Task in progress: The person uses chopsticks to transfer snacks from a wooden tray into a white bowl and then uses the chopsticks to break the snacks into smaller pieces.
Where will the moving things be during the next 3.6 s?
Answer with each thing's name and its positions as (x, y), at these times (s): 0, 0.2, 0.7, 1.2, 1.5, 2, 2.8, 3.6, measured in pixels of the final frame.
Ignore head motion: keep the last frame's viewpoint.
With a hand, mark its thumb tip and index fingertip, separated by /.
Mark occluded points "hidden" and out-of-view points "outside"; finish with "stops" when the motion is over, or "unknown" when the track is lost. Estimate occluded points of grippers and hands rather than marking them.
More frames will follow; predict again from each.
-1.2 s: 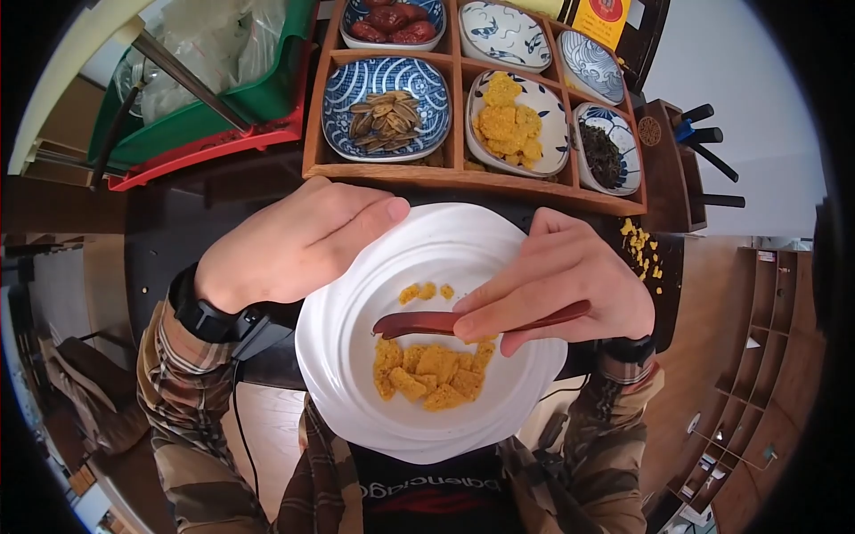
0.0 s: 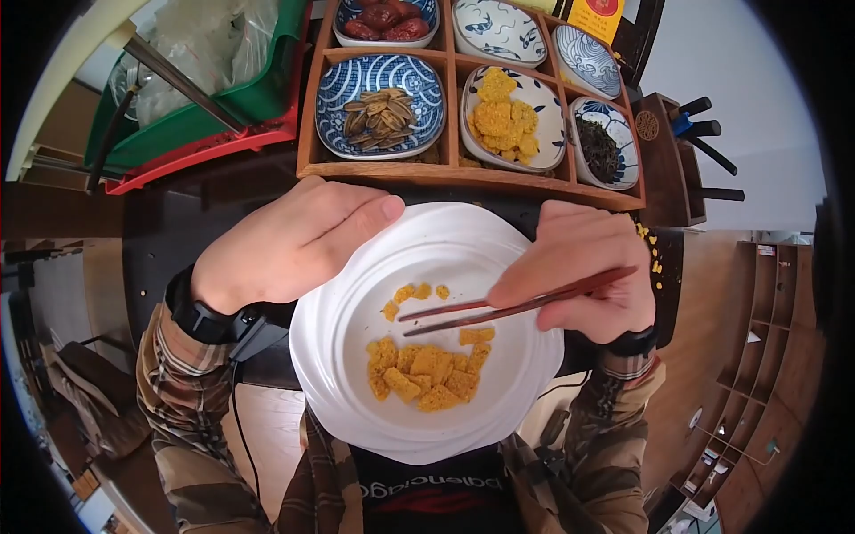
reddish-brown wooden tongs (chopsticks): (518, 303) (576, 269) (515, 281) (518, 275) (530, 265) (527, 263) (547, 289) (547, 260)
right hand: (520, 329)/(497, 296) (577, 257)/(555, 252) (519, 295)/(503, 268) (520, 290)/(503, 265) (535, 271)/(516, 248) (534, 267)/(514, 251) (539, 288)/(528, 279) (591, 250)/(591, 226)

